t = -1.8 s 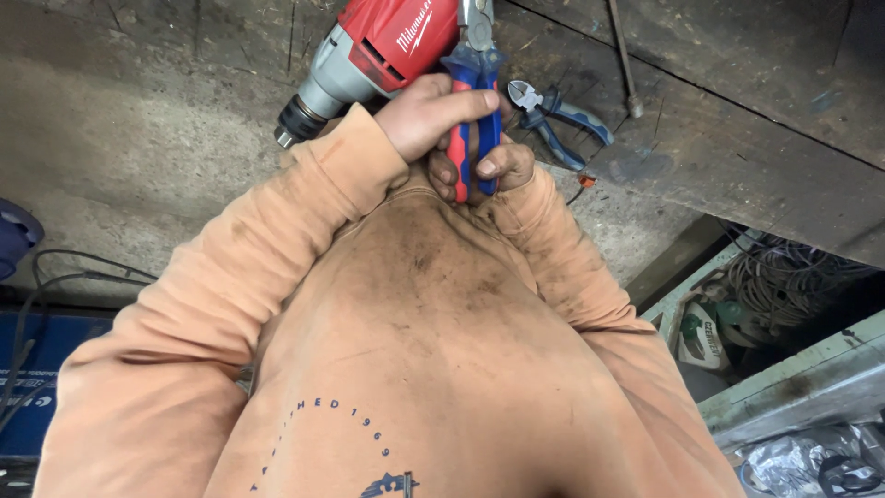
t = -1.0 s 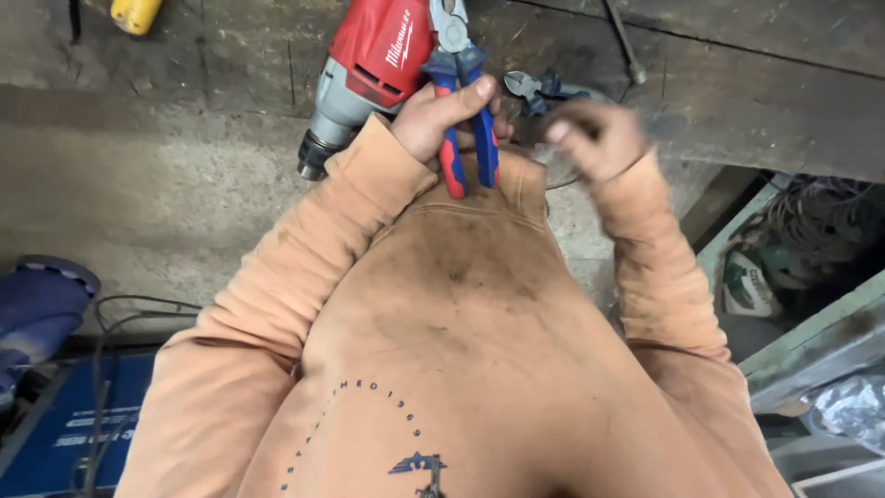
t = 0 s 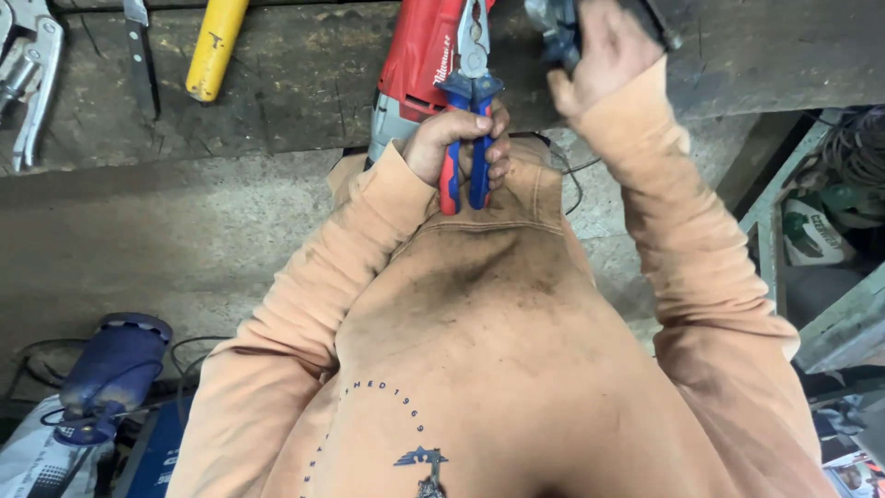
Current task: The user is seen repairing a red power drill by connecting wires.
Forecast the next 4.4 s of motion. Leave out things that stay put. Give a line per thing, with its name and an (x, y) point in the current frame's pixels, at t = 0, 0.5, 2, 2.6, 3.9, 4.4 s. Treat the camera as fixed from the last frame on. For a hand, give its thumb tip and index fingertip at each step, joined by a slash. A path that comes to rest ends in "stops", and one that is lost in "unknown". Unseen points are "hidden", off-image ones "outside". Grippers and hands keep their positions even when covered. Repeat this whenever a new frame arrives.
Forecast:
red and blue combination pliers: (472, 97) (475, 96) (481, 102) (480, 102) (478, 105) (479, 115)
dark blue side cutters: (561, 30) (550, 14) hidden hidden (517, 32) (526, 37)
left hand: (481, 126)/(491, 133) (493, 121)/(498, 128) (487, 144)/(537, 99) (488, 140)/(522, 120) (490, 152)/(524, 121) (497, 145)/(502, 136)
right hand: (556, 64)/(577, 15) (578, 48)/(583, 19) (576, 38)/(577, 40) (573, 40)/(573, 37) (562, 43)/(566, 43) (548, 65)/(554, 21)

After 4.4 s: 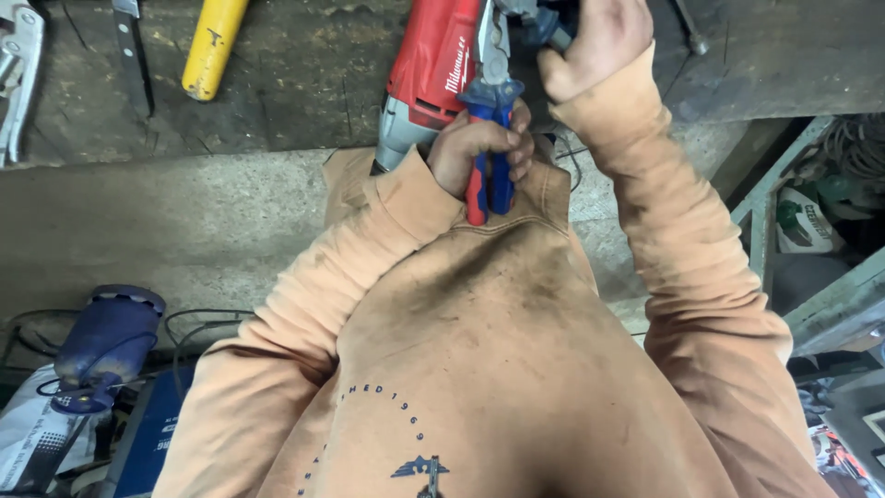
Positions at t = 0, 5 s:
red and blue combination pliers: (491, 105) (438, 87)
dark blue side cutters: (548, 26) (645, 71)
left hand: (509, 137)/(514, 128) (450, 128)/(458, 102)
right hand: (565, 52)/(574, 4) outside

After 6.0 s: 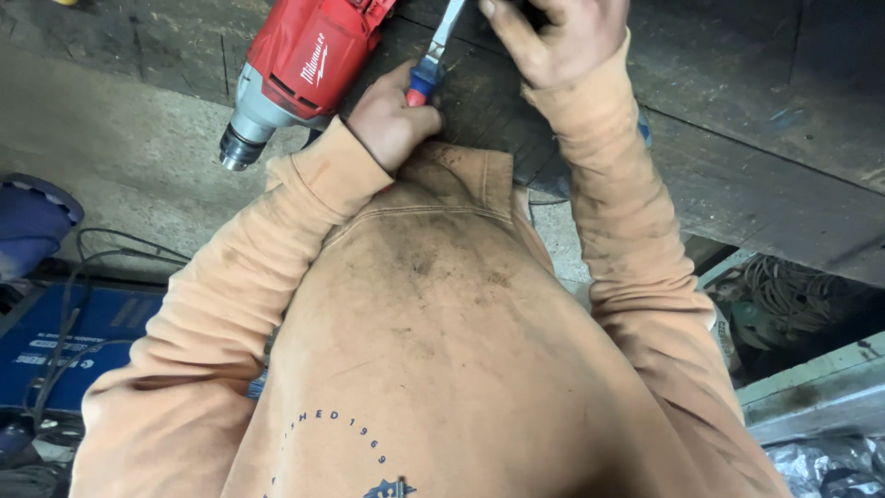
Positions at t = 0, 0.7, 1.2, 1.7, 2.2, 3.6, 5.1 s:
red and blue combination pliers: (423, 79) (407, 72) (405, 81) (407, 79) (412, 83) (406, 89) (412, 90)
dark blue side cutters: (644, 129) (607, 79) (607, 81) (513, 28) (508, 27) hidden hidden
left hand: (436, 123)/(430, 111) (423, 113)/(424, 94) (415, 119)/(418, 100) (409, 132)/(425, 102) (409, 133)/(432, 106) (401, 147)/(428, 123) (422, 140)/(436, 111)
right hand: (496, 9)/outside (594, 130)/(651, 93) (548, 119)/(561, 62) (541, 65)/outside (537, 64)/outside unknown

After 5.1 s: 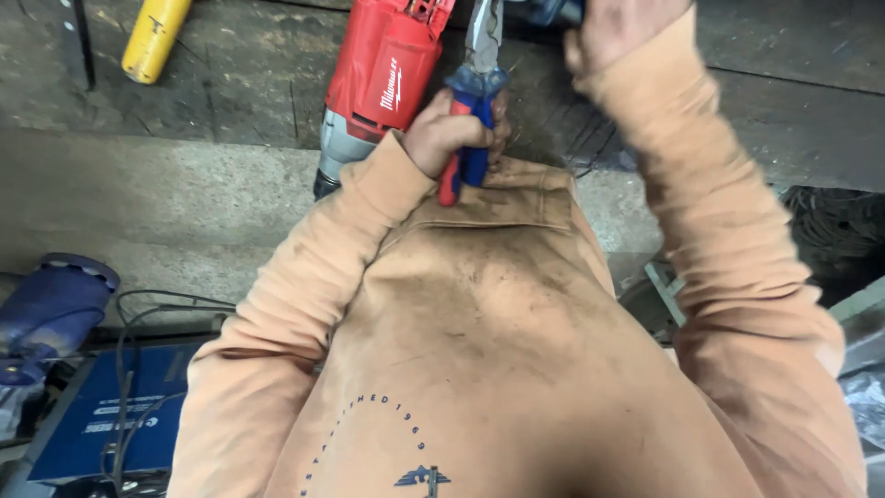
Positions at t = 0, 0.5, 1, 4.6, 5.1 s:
red and blue combination pliers: (474, 94) (464, 97) (463, 97) (451, 87) (416, 83)
left hand: (485, 139)/(496, 110) (457, 148)/(478, 134) (471, 145)/(482, 125) (469, 125)/(472, 105) (417, 125)/(439, 118)

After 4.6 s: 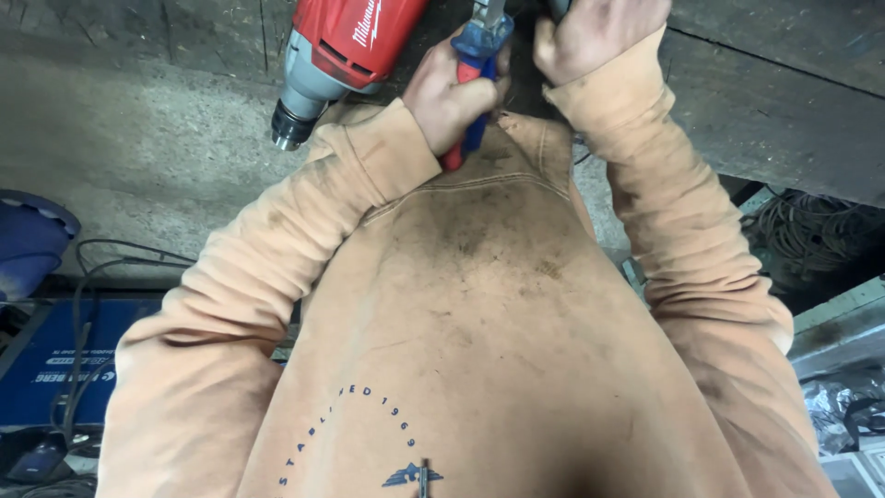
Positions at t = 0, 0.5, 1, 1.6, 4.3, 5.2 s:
red and blue combination pliers: (478, 48) (442, 39) (475, 58) (486, 70) (435, 64) (448, 96)
dark blue side cutters: hidden hidden (569, 10) (536, 22) (583, 93) (583, 93)
left hand: (494, 94)/(500, 72) (440, 89)/(463, 83) (474, 114)/(493, 96) (488, 116)/(511, 98) (441, 108)/(448, 54) (345, 31)/outside

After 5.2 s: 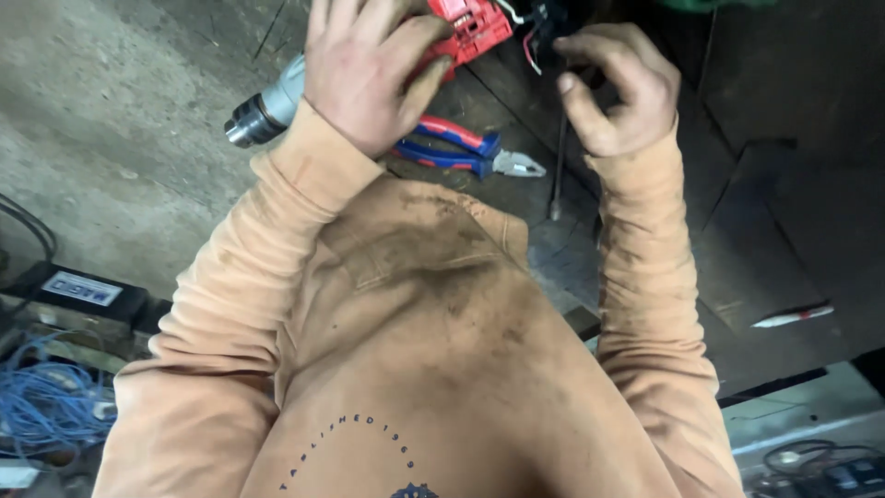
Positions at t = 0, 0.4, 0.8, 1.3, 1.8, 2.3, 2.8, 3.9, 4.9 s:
thin red wire: (530, 50) (504, 65) (493, 37) (489, 33) (493, 27) (492, 41) (490, 50) (493, 50) (484, 39)
left hand: (426, 68)/(429, 38) (442, 54)/(444, 33) (453, 46)/(451, 27) (469, 42)/(467, 28) (478, 38)/(474, 24) (474, 53)/(471, 42) (473, 59)/(463, 55) (462, 59)/(455, 49) (461, 45)/(456, 24)
right hand: (556, 85)/(563, 53) (509, 64)/(509, 40) (493, 41)/(517, 32) (491, 42)/(514, 35) (496, 41)/(514, 32) (497, 50)/(505, 36) (499, 57)/(509, 44) (491, 57)/(504, 45) (501, 52)/(502, 45)

